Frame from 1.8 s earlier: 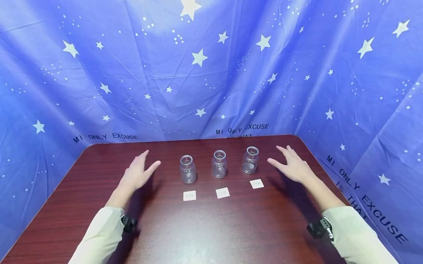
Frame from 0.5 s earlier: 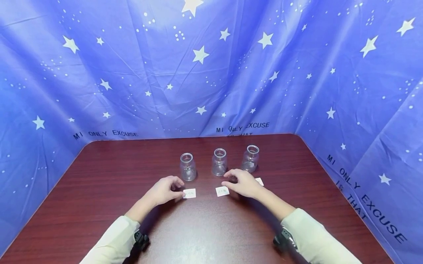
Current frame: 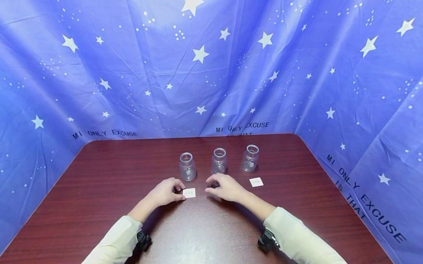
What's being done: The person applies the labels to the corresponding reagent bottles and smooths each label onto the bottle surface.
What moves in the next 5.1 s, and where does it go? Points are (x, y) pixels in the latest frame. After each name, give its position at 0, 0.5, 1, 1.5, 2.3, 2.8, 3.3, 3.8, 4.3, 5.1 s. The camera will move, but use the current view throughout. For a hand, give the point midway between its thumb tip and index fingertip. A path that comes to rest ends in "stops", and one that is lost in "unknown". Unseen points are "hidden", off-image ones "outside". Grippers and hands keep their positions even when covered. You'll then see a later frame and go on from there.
right hand: (209, 187) (197, 193) (195, 195) (195, 196) (197, 194) (198, 193) (198, 193) (198, 192) (196, 190) (193, 194)

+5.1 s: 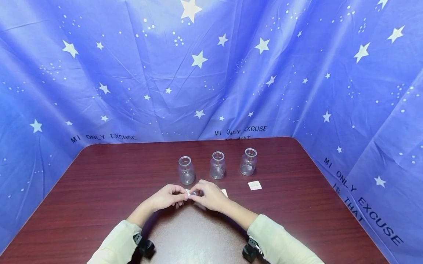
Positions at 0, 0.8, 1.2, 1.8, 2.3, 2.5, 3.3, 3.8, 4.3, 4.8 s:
small white handwritten label: (189, 193) (189, 192) (189, 191) (189, 191) (190, 190) (190, 190) (191, 190) (192, 189) (196, 186) (202, 184)
right hand: (192, 197) (193, 196) (192, 195) (193, 194) (192, 193) (192, 192) (197, 191) (202, 189) (207, 187) (211, 185)

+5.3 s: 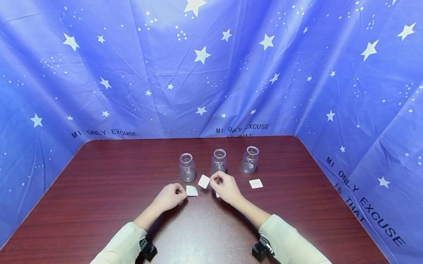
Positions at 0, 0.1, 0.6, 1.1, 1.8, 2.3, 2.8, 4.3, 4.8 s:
small white handwritten label: (204, 182) (204, 182) (202, 183) (201, 183) (198, 185) (198, 182) (199, 180) (190, 178) (188, 176)
left hand: (186, 196) (186, 197) (184, 195) (190, 190) (197, 185) (198, 184) (196, 183) (187, 182) (186, 181)
right hand: (214, 183) (214, 183) (212, 183) (210, 184) (206, 186) (203, 188) (203, 186) (198, 179) (196, 177)

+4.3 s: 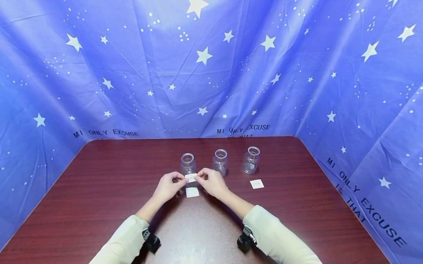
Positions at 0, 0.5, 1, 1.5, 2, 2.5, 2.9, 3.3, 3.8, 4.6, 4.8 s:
left hand: (189, 182) (187, 181) (187, 180) (187, 180) (186, 179) (184, 176) (184, 172) stops
right hand: (199, 179) (197, 177) (197, 176) (197, 176) (197, 176) (198, 177) (197, 171) (195, 169) stops

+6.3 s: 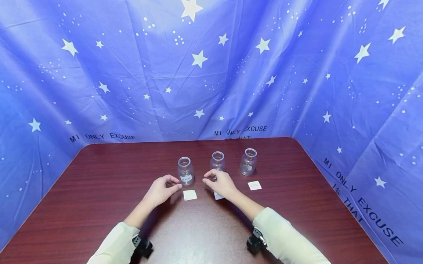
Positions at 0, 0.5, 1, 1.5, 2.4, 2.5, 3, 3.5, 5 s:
left hand: (182, 186) (202, 189) (217, 194) (219, 197) (219, 198) (219, 196) (218, 195) (218, 195) (222, 193)
right hand: (207, 180) (220, 185) (226, 189) (227, 194) (227, 195) (227, 195) (229, 191) (228, 189) (222, 192)

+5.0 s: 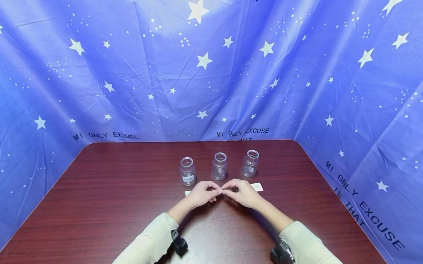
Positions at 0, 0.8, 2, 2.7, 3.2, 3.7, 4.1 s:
small white handwritten label: (221, 190) (223, 189) (231, 181) (235, 179) (233, 181) stops
right hand: (224, 192) (229, 189) (240, 179) (245, 178) (242, 180) (239, 182) (239, 182)

